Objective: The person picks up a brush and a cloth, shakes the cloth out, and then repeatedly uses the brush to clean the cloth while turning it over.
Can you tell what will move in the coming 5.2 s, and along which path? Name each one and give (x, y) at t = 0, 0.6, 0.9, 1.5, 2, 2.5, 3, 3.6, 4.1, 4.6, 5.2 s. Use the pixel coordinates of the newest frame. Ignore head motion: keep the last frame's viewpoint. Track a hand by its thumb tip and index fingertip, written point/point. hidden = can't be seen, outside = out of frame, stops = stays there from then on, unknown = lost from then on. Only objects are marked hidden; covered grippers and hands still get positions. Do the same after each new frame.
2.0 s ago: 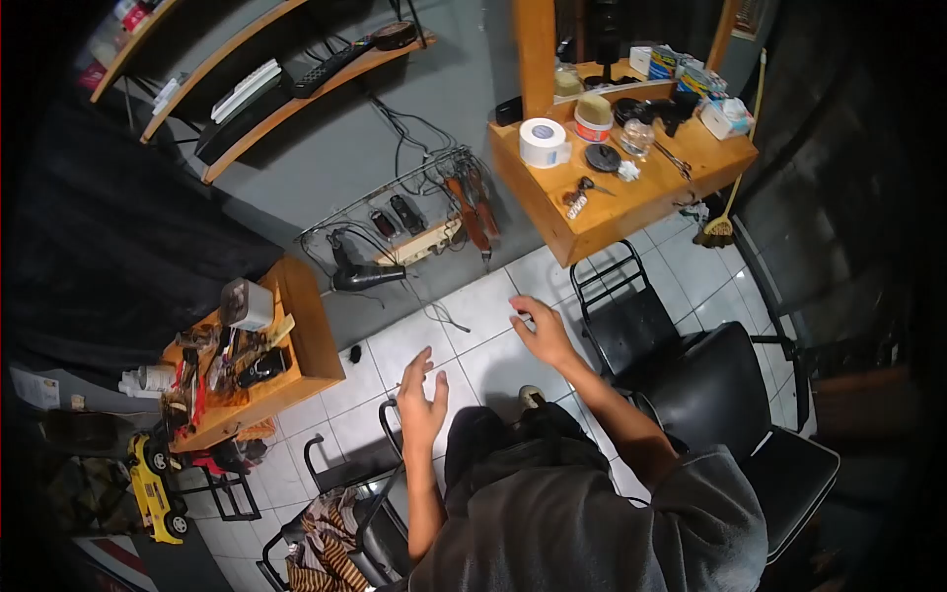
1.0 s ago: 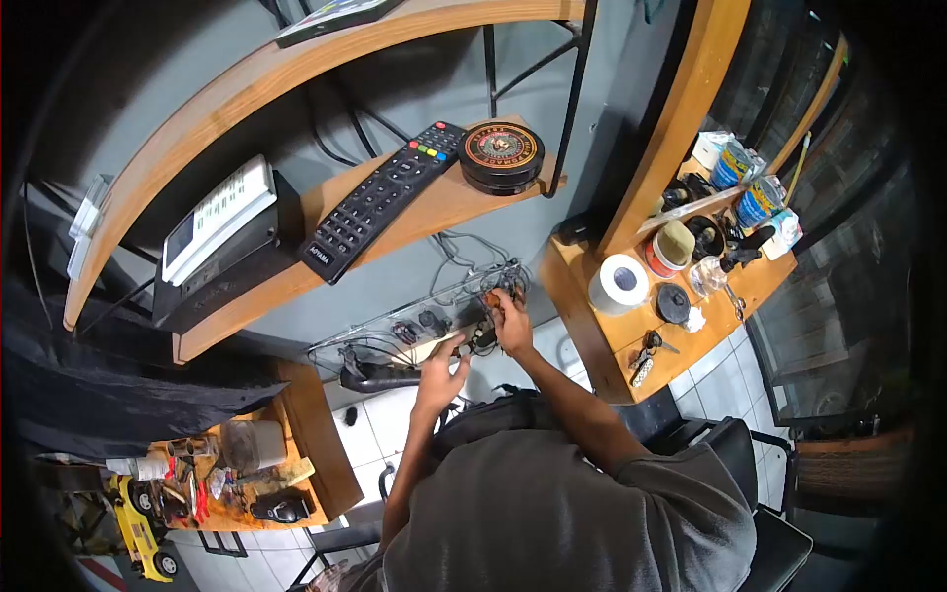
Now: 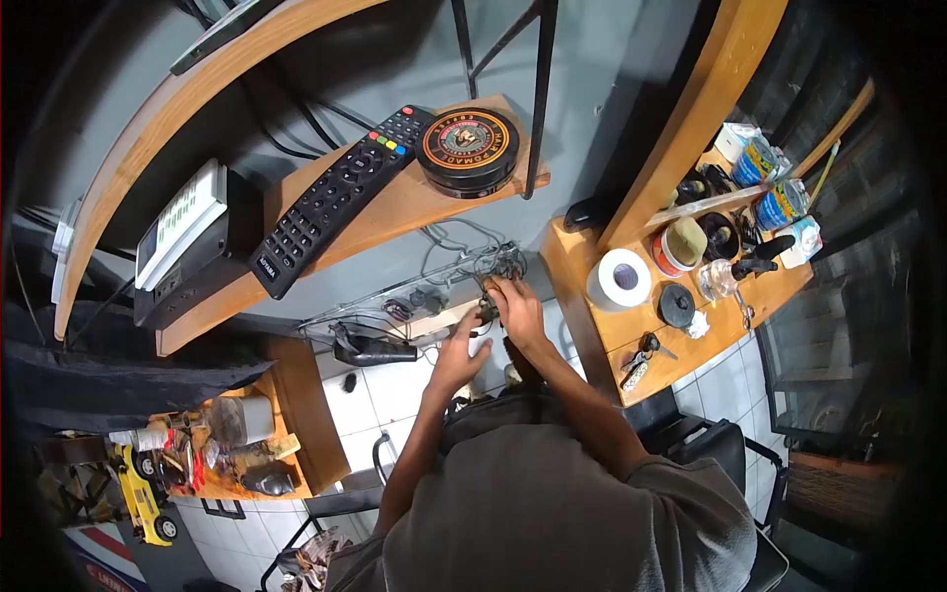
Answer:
wooden hand brush: (503, 326) (487, 407) (456, 506) outside outside outside outside outside outside outside outside
brown and gold striped barber cape: (314, 559) (314, 559) (314, 559) (314, 559) (314, 559) (314, 559) (314, 559) (314, 559) (314, 559) (314, 559) (336, 575)
left hand: (492, 344)/(475, 309) (478, 403)/(473, 385) (489, 488)/(466, 466) outside outside outside outside outside outside outside outside
right hand: (495, 291)/(497, 280) (493, 346)/(474, 361) (475, 500)/(459, 487) outside outside outside outside outside outside outside outside

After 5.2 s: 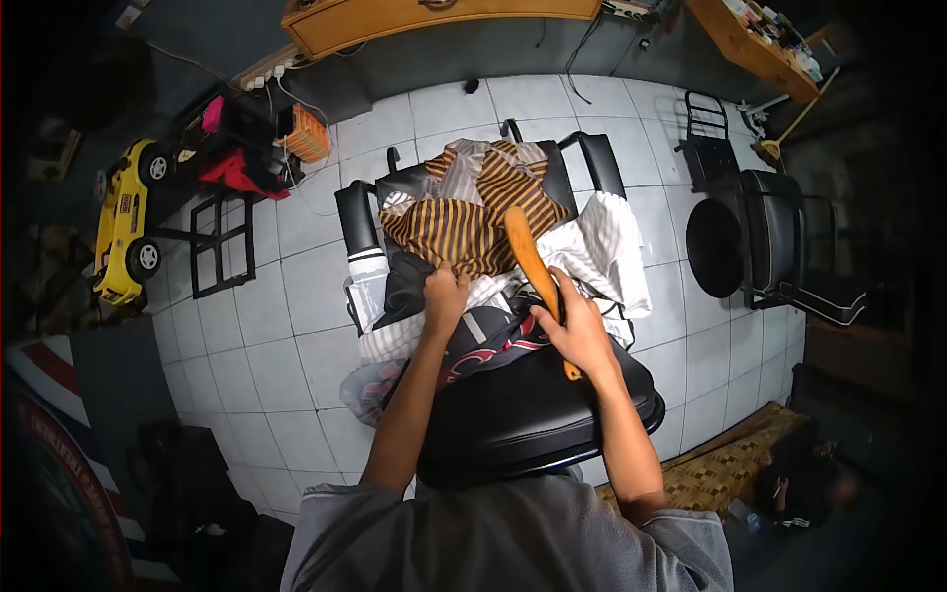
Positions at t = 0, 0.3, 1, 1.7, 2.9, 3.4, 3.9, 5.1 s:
wooden hand brush: (540, 281) (560, 269) (527, 502) (479, 398) (575, 389) (410, 530) outside outside
brown and gold striped barber cape: (471, 212) (476, 212) (497, 321) (454, 350) (480, 359) (384, 491) (373, 566) outside
left hand: (467, 274)/(452, 267) (453, 245)/(459, 248) (466, 438)/(449, 397) (402, 457)/(407, 454) (468, 511)/(441, 474) outside/(347, 591) outside outside
right hand: (539, 310)/(556, 272) (551, 296)/(565, 280) (493, 460)/(488, 424) (477, 444)/(483, 373) (549, 431)/(553, 391) (409, 552)/(395, 524) outside outside

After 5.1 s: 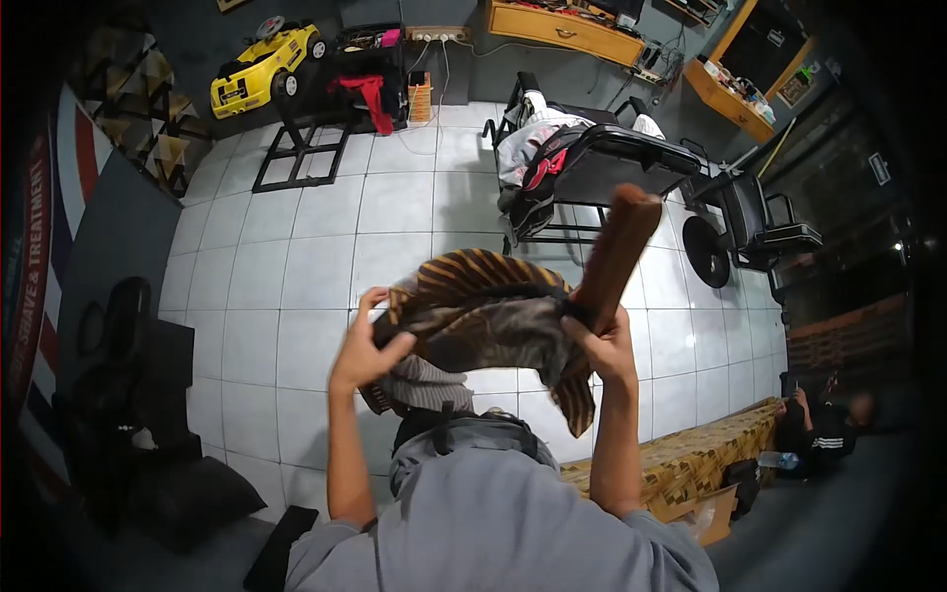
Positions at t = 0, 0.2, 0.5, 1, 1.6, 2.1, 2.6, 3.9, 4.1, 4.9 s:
wooden hand brush: (604, 281) (505, 276) (512, 263) (626, 228) (647, 234) (588, 370) (545, 350) (589, 196) (602, 235) (565, 235)
brown and gold striped barber cape: (481, 318) (456, 333) (447, 321) (502, 263) (504, 243) (470, 317) (465, 331) (460, 263) (463, 267) (481, 317)
left hand: (406, 328)/(397, 296) (466, 327)/(466, 292) (476, 315)/(475, 290) (373, 253)/(389, 220) (362, 200)/(373, 167) (377, 409)/(385, 393) (390, 411)/(386, 405) (322, 253)/(319, 227) (345, 307)/(339, 280) (393, 303)/(398, 290)
right hand: (566, 323)/(572, 299) (496, 326)/(493, 298) (498, 309)/(497, 278) (626, 259)/(632, 242) (647, 257)/(643, 234) (606, 391)/(599, 382) (565, 373)/(561, 368) (595, 223)/(594, 199) (598, 252)/(604, 233) (556, 267)/(556, 268)

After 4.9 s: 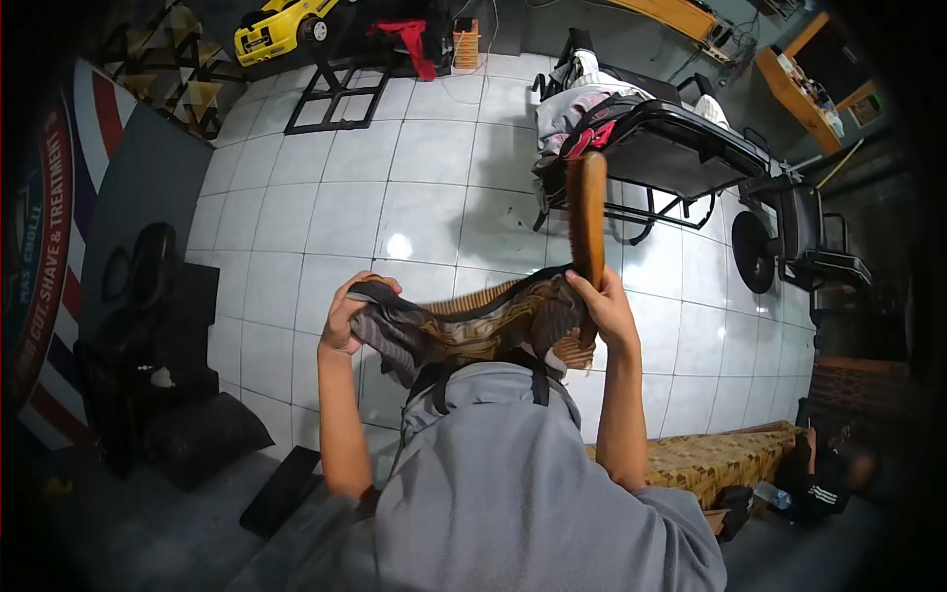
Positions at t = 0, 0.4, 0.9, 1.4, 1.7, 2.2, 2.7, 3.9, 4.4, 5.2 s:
wooden hand brush: (589, 237) (564, 287) (492, 286) (549, 267) (539, 186) (546, 345) (433, 167) hidden (500, 219) (544, 290)
brown and gold striped barber cape: (471, 326) (479, 326) (534, 312) (495, 267) (505, 264) (412, 234) (457, 233) (296, 273) (460, 311) (435, 275)
left hand: (372, 301)/(381, 284) (443, 376)/(433, 378) (493, 281)/(503, 288) (471, 210)/(459, 186) (545, 152)/(549, 126) (230, 108)/(233, 97) (421, 101)/(448, 96) (90, 160)/(98, 128) (471, 207)/(473, 195) (359, 170)/(377, 136)
right hand: (571, 275)/(572, 275) (559, 324)/(563, 318) (507, 337)/(509, 303) (564, 293)/(557, 294) (521, 256)/(514, 234) (548, 351)/(553, 357) (457, 234)/(455, 198) (540, 350)/(549, 352) (534, 259)/(520, 283) (552, 309)/(548, 319)

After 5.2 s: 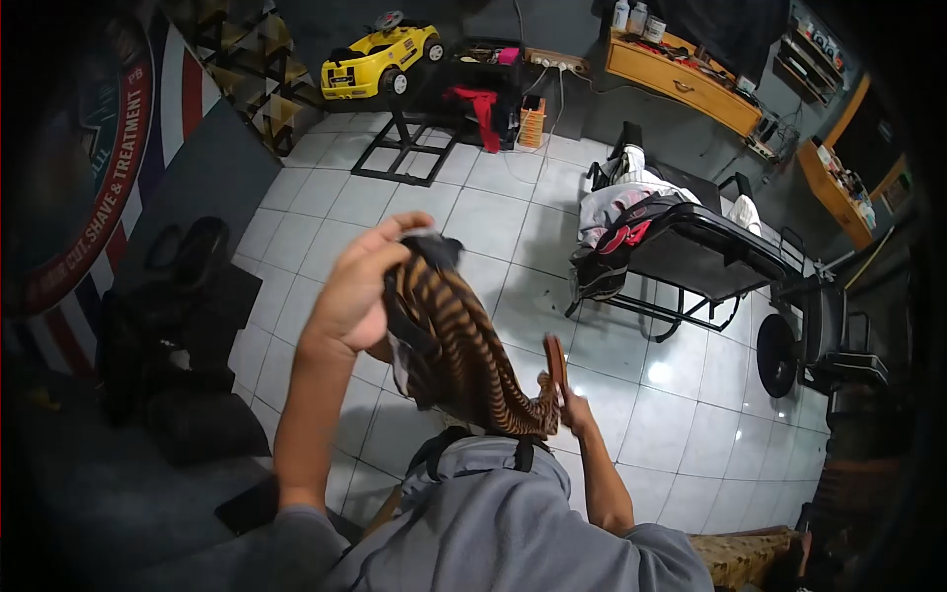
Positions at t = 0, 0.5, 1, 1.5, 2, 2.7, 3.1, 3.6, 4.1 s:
wooden hand brush: (558, 373) (546, 357) (533, 339) (514, 329) (495, 318) (530, 420) (484, 281) (536, 414) (494, 276)
brown and gold striped barber cape: (451, 340) (444, 341) (447, 342) (402, 324) (423, 360) (370, 316) (434, 367) (370, 334) (436, 334)
left hand: (411, 250)/(428, 226) (393, 263)/(426, 239) (427, 277)/(467, 239) (365, 239)/(396, 206) (383, 335)/(388, 314) (286, 228)/(281, 194) (391, 336)/(441, 315) (276, 229)/(272, 199) (406, 271)/(422, 259)
right hand: (562, 391)/(557, 400) (517, 399)/(526, 414) (552, 372)/(546, 384) (506, 406)/(514, 412) (519, 354)/(512, 362) (531, 415)/(543, 423) (511, 335)/(495, 349) (541, 410)/(550, 413) (500, 344)/(484, 332)

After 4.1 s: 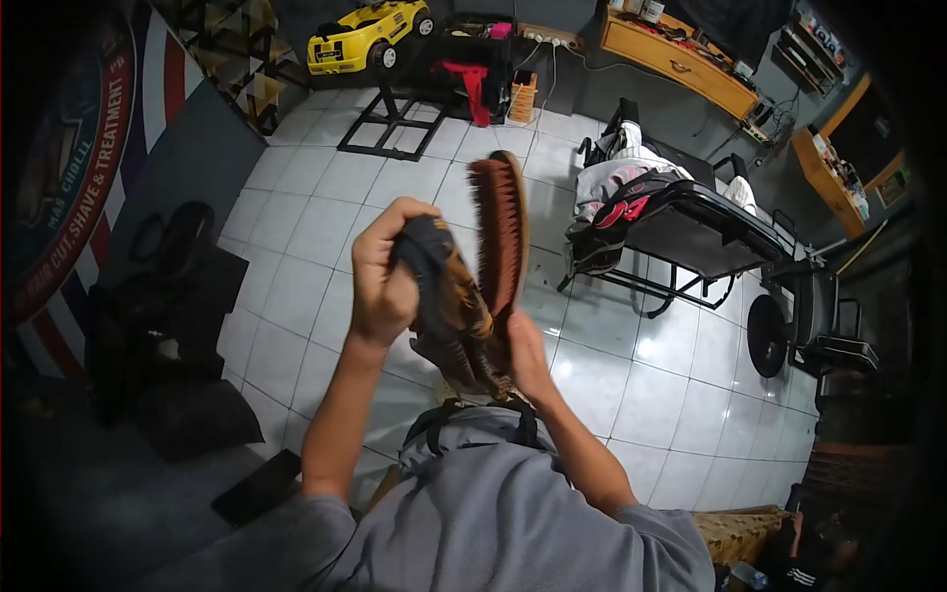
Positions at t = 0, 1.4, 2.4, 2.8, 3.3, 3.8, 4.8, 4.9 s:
wooden hand brush: (500, 249) (527, 392) (498, 365) (430, 219) hidden hidden hidden hidden
brown and gold striped barber cape: (451, 311) (366, 345) (374, 355) (463, 328) (339, 319) (319, 298) (366, 223) (376, 209)
left hand: (418, 242)/(435, 229) (254, 326)/(265, 323) (322, 293)/(314, 283) (437, 248)/(404, 244) (296, 226)/(295, 194) (302, 208)/(292, 188) (352, 140)/(349, 106) (334, 120)/(331, 89)
right hand: (507, 320)/(489, 307) (533, 390)/(543, 399) (506, 369)/(515, 378) (466, 360)/(452, 344) (516, 381)/(531, 386) (417, 376)/(408, 353) (476, 363)/(486, 369) (501, 371)/(512, 369)

